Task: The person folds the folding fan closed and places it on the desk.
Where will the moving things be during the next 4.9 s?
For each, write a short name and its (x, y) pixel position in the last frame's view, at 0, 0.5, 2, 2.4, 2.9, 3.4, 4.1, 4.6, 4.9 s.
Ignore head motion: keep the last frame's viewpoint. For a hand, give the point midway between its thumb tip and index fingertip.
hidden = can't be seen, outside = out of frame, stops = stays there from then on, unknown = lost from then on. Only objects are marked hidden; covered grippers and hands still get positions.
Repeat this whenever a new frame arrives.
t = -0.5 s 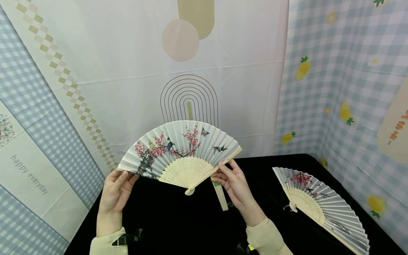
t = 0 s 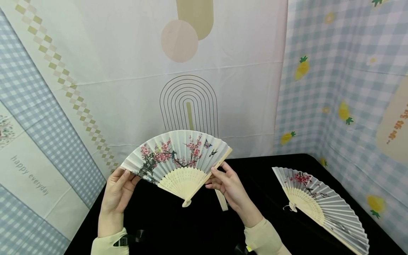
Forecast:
white folding fan with blossoms and birds: (180, 166) (180, 171) (181, 178) (182, 179) (181, 181) (181, 183) (181, 188) (182, 189) (183, 191)
left hand: (132, 165) (136, 166) (145, 165) (147, 165) (149, 164) (151, 165) (158, 166) (162, 165) (164, 165)
right hand: (213, 161) (210, 164) (204, 169) (204, 169) (202, 171) (201, 174) (196, 180) stops

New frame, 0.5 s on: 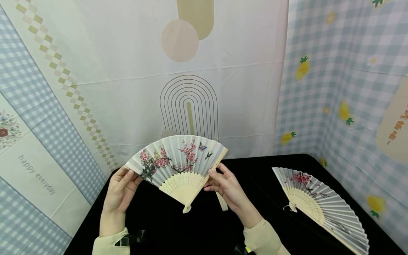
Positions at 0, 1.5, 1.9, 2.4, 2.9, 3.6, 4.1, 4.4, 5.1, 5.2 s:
white folding fan with blossoms and birds: (180, 171) (181, 178) (182, 179) (181, 181) (181, 183) (181, 187) (182, 189) (183, 191) stops
left hand: (136, 166) (146, 165) (148, 164) (149, 164) (151, 165) (158, 166) (162, 165) (165, 165) (168, 166) (168, 166)
right hand: (210, 164) (205, 169) (204, 169) (203, 171) (201, 174) (197, 180) (196, 181) (195, 183) stops

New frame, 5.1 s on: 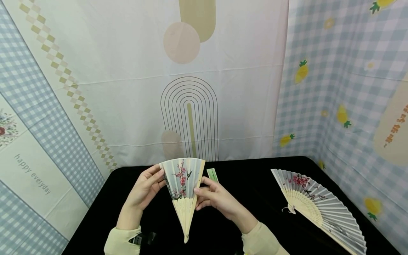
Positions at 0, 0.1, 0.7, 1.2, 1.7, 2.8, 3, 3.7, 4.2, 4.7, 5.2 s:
white folding fan with blossoms and birds: (184, 194) (183, 194) (183, 197) (183, 198) (184, 199) (187, 201) (188, 200) (187, 202) (186, 195) (184, 187) (184, 187)
left hand: (168, 167) (168, 167) (172, 169) (173, 170) (176, 171) (180, 173) (179, 173) (181, 174) (178, 168) (172, 162) (173, 161)
right hand: (194, 185) (194, 186) (191, 189) (191, 190) (190, 192) (191, 194) (192, 193) (192, 198) (190, 200) (190, 208) (191, 209)

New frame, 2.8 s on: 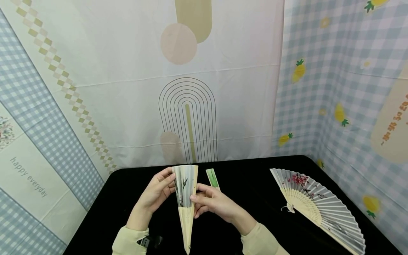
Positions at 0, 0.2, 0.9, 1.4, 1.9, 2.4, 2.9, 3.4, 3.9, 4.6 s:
white folding fan with blossoms and birds: (186, 202) (187, 201) (186, 202) (185, 195) (183, 188) (183, 188) (183, 189) (182, 190) (178, 188) (169, 186)
left hand: (179, 174) (177, 173) (179, 175) (176, 168) (170, 162) (172, 162) (172, 163) (171, 164) (165, 163) (154, 168)
right hand: (190, 194) (191, 193) (191, 198) (189, 201) (189, 208) (190, 210) (189, 209) (190, 207) (187, 204) (185, 200)

